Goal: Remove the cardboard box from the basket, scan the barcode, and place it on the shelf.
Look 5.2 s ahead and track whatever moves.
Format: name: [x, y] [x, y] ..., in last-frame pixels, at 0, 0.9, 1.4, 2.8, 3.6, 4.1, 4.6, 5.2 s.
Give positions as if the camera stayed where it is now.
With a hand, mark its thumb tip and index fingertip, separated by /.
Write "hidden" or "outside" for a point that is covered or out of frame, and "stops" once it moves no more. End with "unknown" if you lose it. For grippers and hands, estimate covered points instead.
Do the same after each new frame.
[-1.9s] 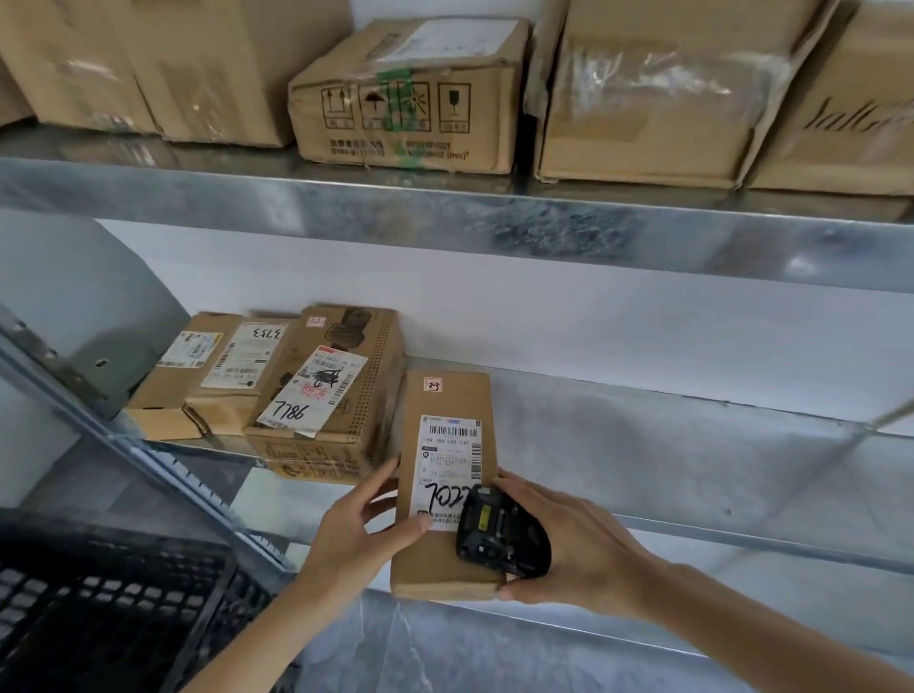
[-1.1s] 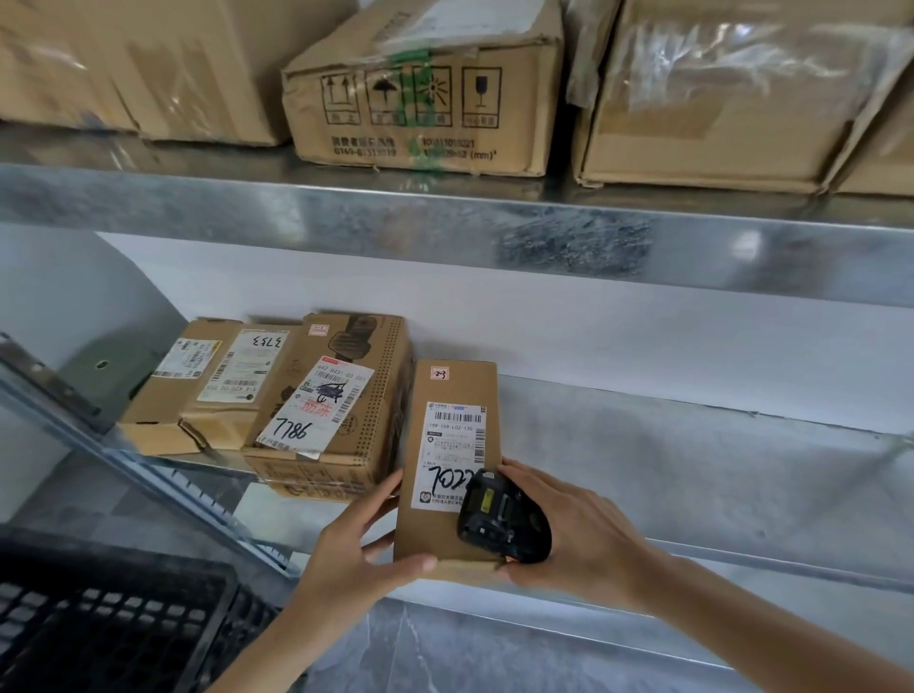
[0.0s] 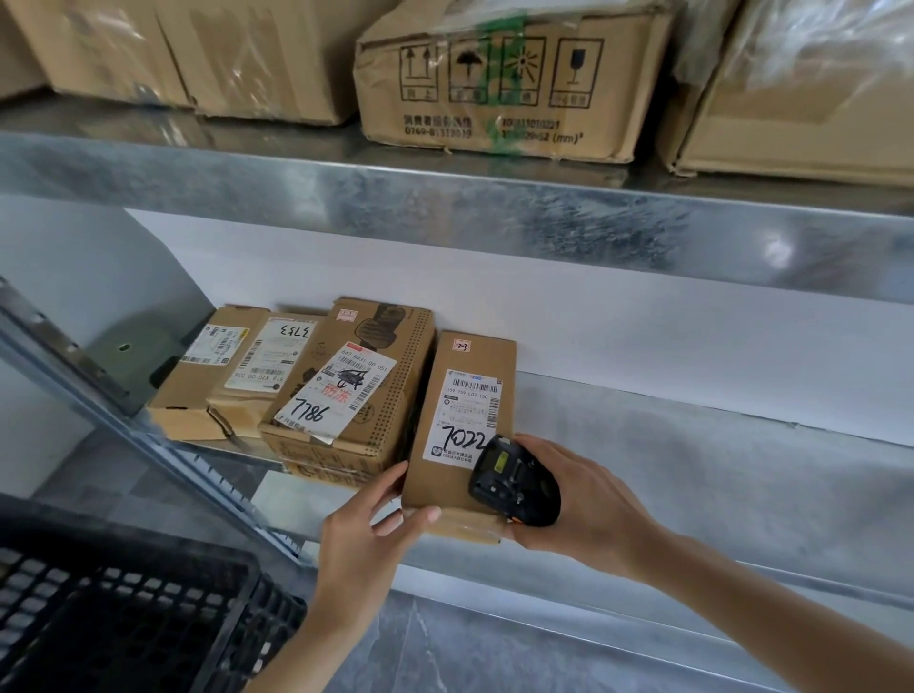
black handheld barcode scanner: [514, 483] outside outside outside outside hidden hidden hidden
cardboard box marked 7022: [463, 432] [458, 460] stops
left hand: [435, 515]/[407, 461] outside unknown
right hand: [506, 532]/[504, 437] outside outside outside outside unknown

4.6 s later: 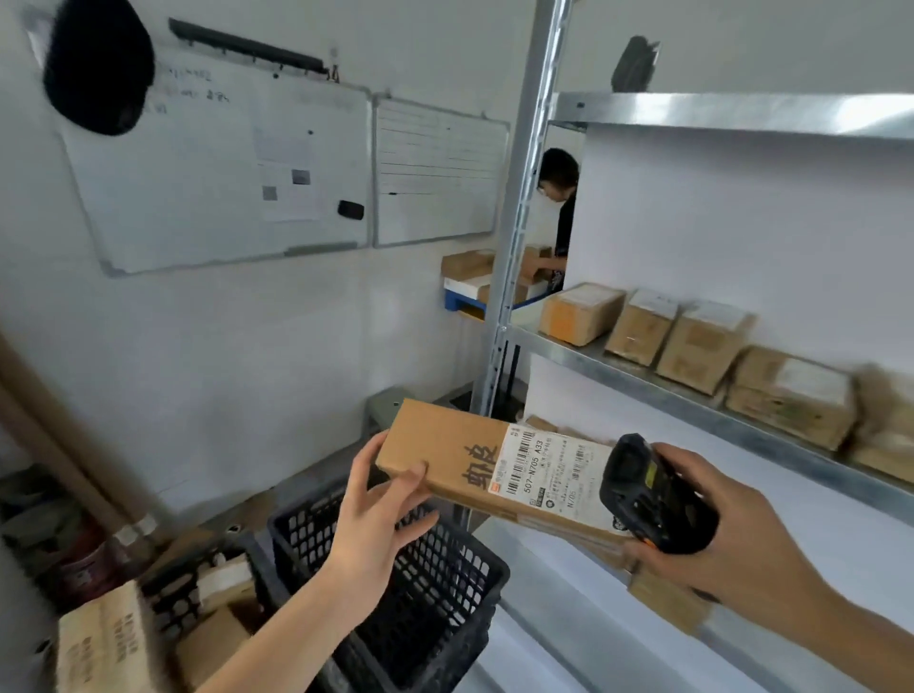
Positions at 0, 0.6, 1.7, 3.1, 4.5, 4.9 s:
black handheld barcode scanner: [657, 497] outside hidden hidden outside outside
long narrow cardboard box with black characters: [503, 469] outside outside outside outside outside
left hand: [424, 475]/[402, 436] [876, 557]/[840, 476] unknown
right hand: [630, 574]/[633, 464] outside unknown

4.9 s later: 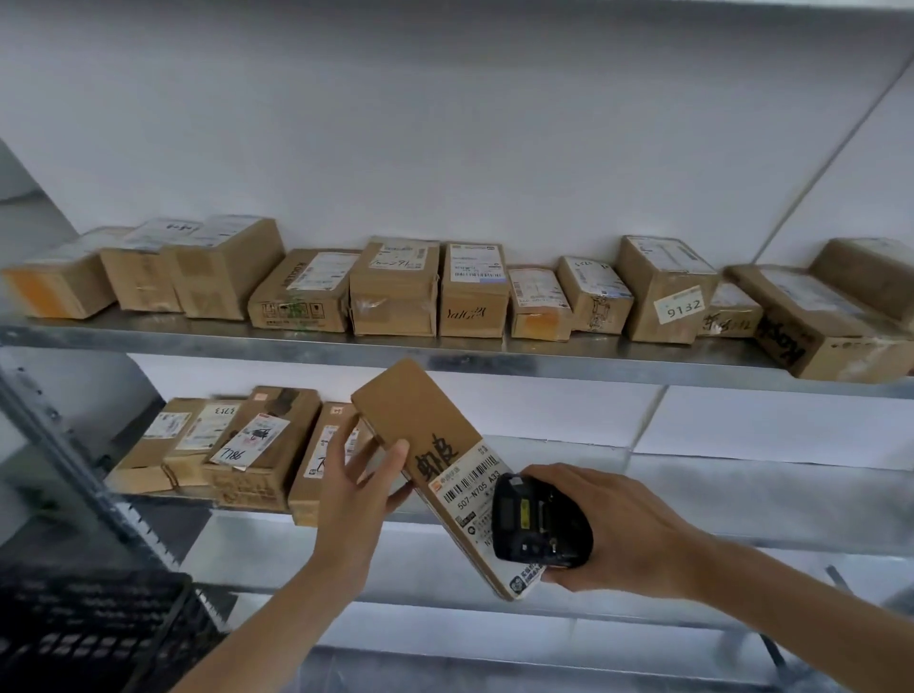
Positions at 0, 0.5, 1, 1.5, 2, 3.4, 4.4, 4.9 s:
black handheld barcode scanner: [540, 523] [496, 514] [463, 533] [440, 525] [427, 505] [414, 492] [423, 494] [247, 524]
long narrow cardboard box with black characters: [446, 476] [439, 481] [422, 501] [408, 497] [402, 480] [393, 465] stops
left hand: [403, 449]/[371, 410] [435, 483]/[410, 447] [414, 503]/[400, 476] [397, 495]/[387, 473] [392, 498]/[385, 473] [388, 503]/[374, 474] [368, 501]/[362, 465] [135, 565]/[114, 537]
right hand: [540, 573]/[516, 474] [502, 545]/[483, 486] [467, 561]/[453, 509] [439, 551]/[434, 502] [423, 533]/[422, 491] [408, 519]/[411, 480] [417, 525]/[418, 478] [243, 567]/[238, 501]

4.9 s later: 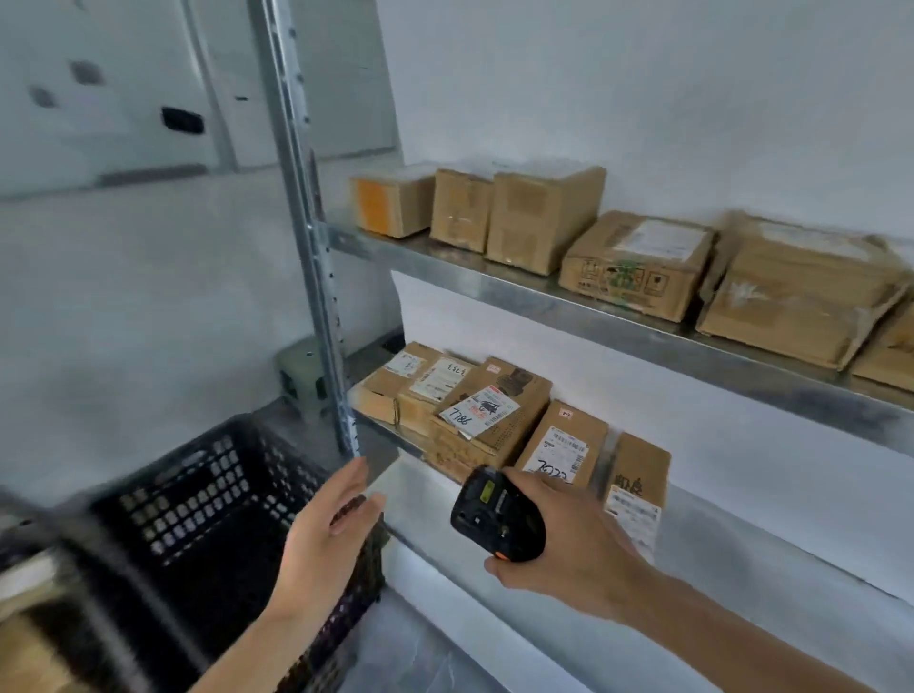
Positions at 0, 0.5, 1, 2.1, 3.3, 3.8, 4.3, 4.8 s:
black handheld barcode scanner: [498, 514] [300, 538] [67, 584] outside outside outside outside hidden
taped cardboard box marked 3753: hidden outside outside outside outside outside outside [478, 484]
left hand: [380, 499]/[370, 459] [147, 565]/[138, 541] outside outside outside outside outside unknown
right hand: [487, 567]/[490, 480] [288, 585]/[293, 516] [47, 624]/[70, 545] outside outside outside outside unknown

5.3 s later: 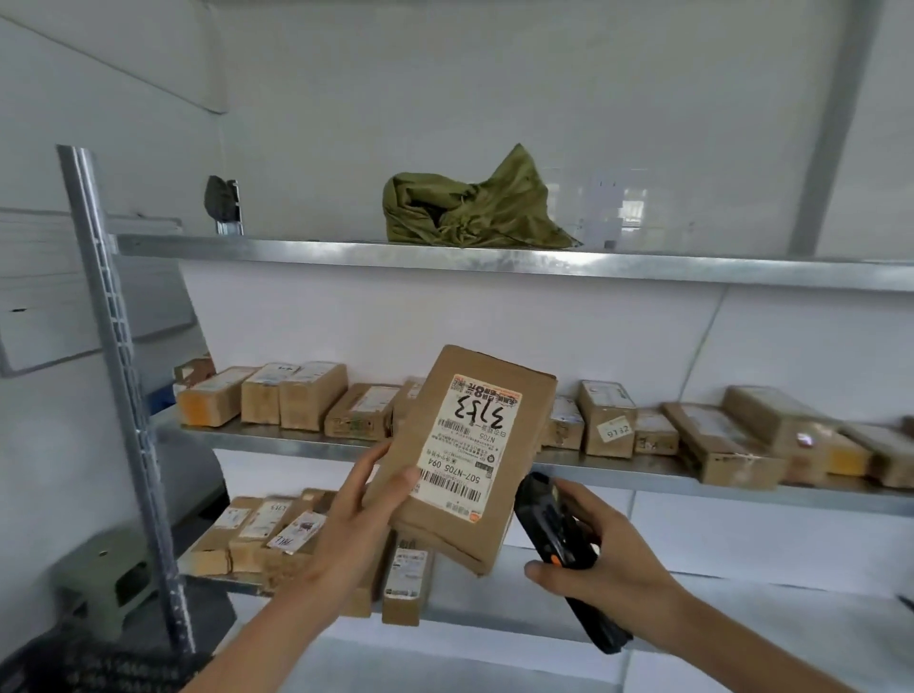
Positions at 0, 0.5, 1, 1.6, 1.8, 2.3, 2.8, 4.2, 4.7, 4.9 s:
black handheld barcode scanner: [561, 543] [702, 510] [775, 480] [767, 456] [748, 435] [729, 424] [731, 415] [722, 414] [693, 445] [650, 478]
taped cardboard box marked 3753: [464, 454] [599, 433] [622, 392] [609, 394] [607, 397] [598, 398] [598, 400] [596, 397] [587, 399] [561, 441]
left hand: [415, 471]/[404, 438] [575, 464]/[537, 421] [581, 391]/[564, 361] [571, 389]/[566, 352] [569, 391]/[564, 353] [570, 390]/[558, 352] [564, 391]/[558, 353] [562, 386]/[558, 352] [550, 392]/[537, 371] [526, 434]/[517, 418]
right hand: [527, 574]/[534, 487] [670, 543]/[675, 452] [765, 523]/[736, 413] [779, 499]/[731, 409] [784, 481]/[732, 401] [779, 455]/[720, 384] [787, 452]/[731, 377] [778, 452]/[713, 365] [709, 480]/[684, 406] [649, 521]/[642, 441]

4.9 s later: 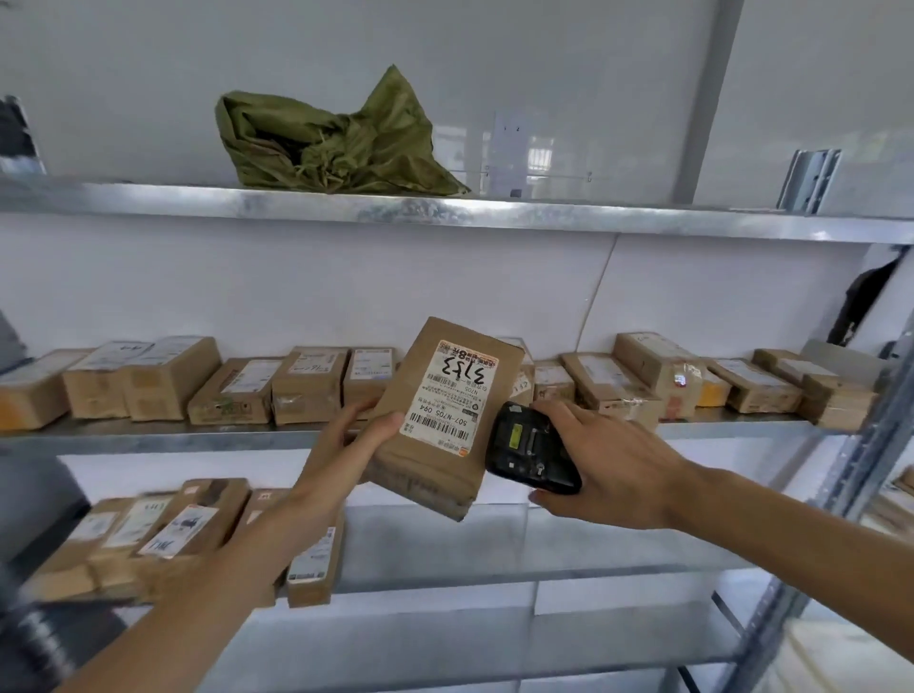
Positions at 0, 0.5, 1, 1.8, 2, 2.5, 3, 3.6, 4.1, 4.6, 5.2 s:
black handheld barcode scanner: [533, 449] [455, 547] [405, 606] [406, 570] [399, 564] [396, 559] [394, 544] [395, 529] [375, 524] [118, 605] outside
taped cardboard box marked 3753: [443, 417] [396, 517] [350, 585] [369, 557] [365, 553] [362, 544] [362, 533] [363, 518] [356, 519] [356, 519] hidden
left hand: [402, 414]/[394, 395] [373, 543]/[355, 515] [328, 646]/[322, 583] [357, 601]/[348, 563] [353, 592]/[345, 558] [354, 569]/[340, 540] [355, 561]/[341, 528] [356, 544]/[345, 514] [328, 538]/[312, 514] [14, 657]/outside unknown
right hand: [531, 495]/[525, 410] [443, 602]/[447, 501] [395, 655]/[394, 566] [401, 600]/[397, 553] [397, 589]/[392, 547] [392, 584]/[391, 543] [391, 568]/[391, 530] [392, 552]/[392, 518] [374, 550]/[368, 507] [118, 644]/[97, 577] outside

